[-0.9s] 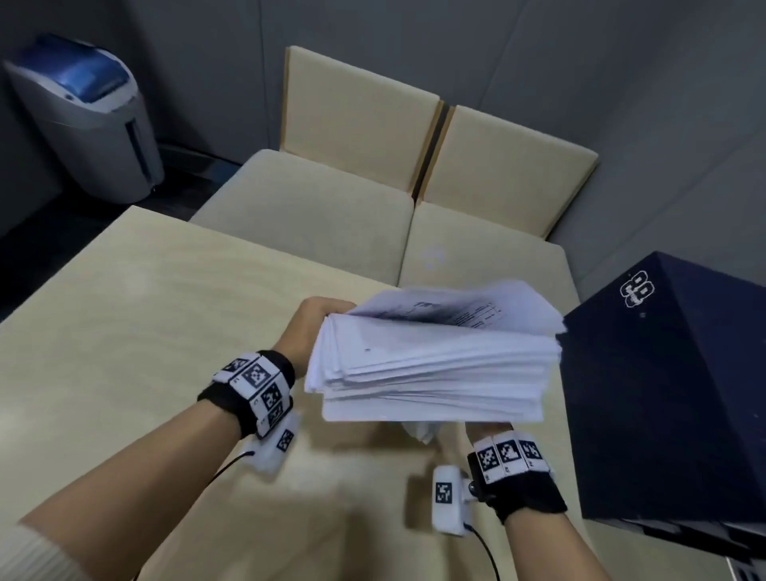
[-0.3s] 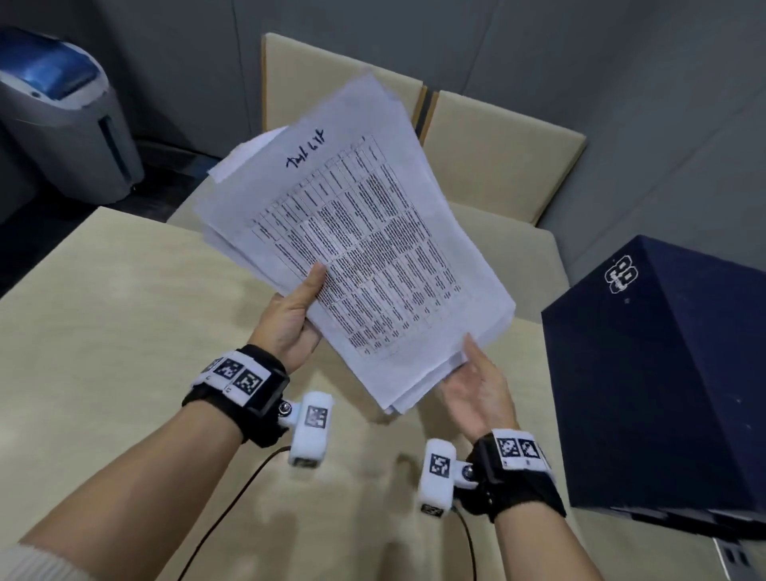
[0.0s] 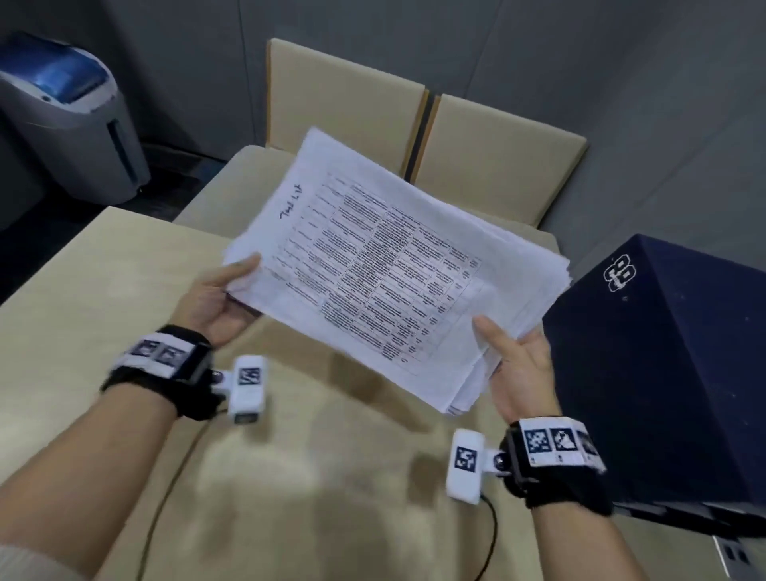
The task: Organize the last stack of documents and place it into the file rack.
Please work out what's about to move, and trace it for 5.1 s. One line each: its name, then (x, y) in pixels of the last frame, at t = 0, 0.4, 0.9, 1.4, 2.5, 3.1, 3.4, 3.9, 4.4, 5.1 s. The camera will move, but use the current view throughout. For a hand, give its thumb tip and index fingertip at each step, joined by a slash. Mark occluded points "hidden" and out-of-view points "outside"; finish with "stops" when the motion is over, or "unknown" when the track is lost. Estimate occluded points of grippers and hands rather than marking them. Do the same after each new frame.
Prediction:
stack of white printed documents: (393, 271) (367, 296) (368, 360) (342, 344) (358, 322) (400, 273) (493, 390) outside outside outside
left hand: (265, 260)/(283, 248) (276, 300)/(271, 269) (287, 345)/(280, 337) (302, 288)/(304, 282) (287, 289)/(301, 286) (349, 269)/(357, 263) (398, 302)/(389, 295) (479, 430)/(495, 433) (517, 570)/(511, 558) outside
right hand: (478, 323)/(485, 296) (464, 334)/(472, 318) (418, 393)/(430, 376) (403, 349)/(464, 278) (359, 350)/(366, 346) (447, 376)/(465, 354) (565, 483)/(571, 455) outside outside outside

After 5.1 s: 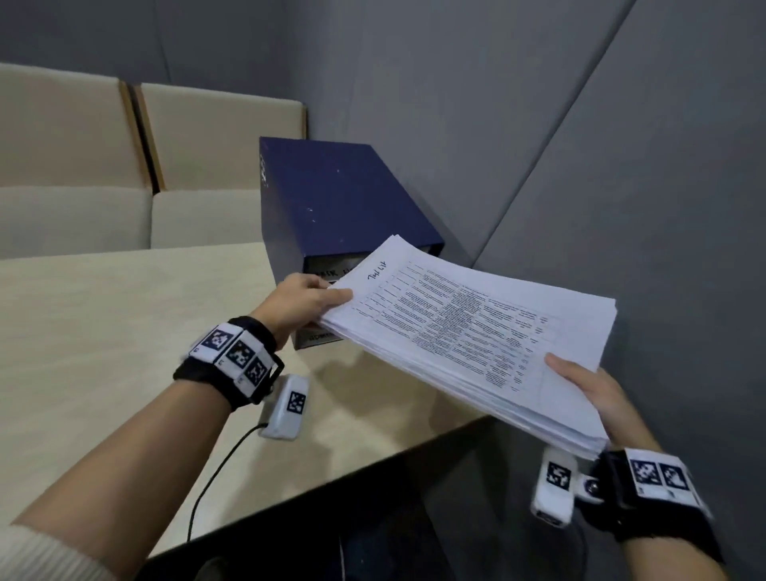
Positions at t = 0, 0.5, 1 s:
stack of white printed documents: (472, 338) (452, 348) (446, 301)
left hand: (348, 295)/(337, 301) (316, 318)/(318, 323) (302, 263)/(299, 284)
right hand: (545, 357)/(529, 343) (529, 361)/(513, 352) (513, 320)/(499, 320)

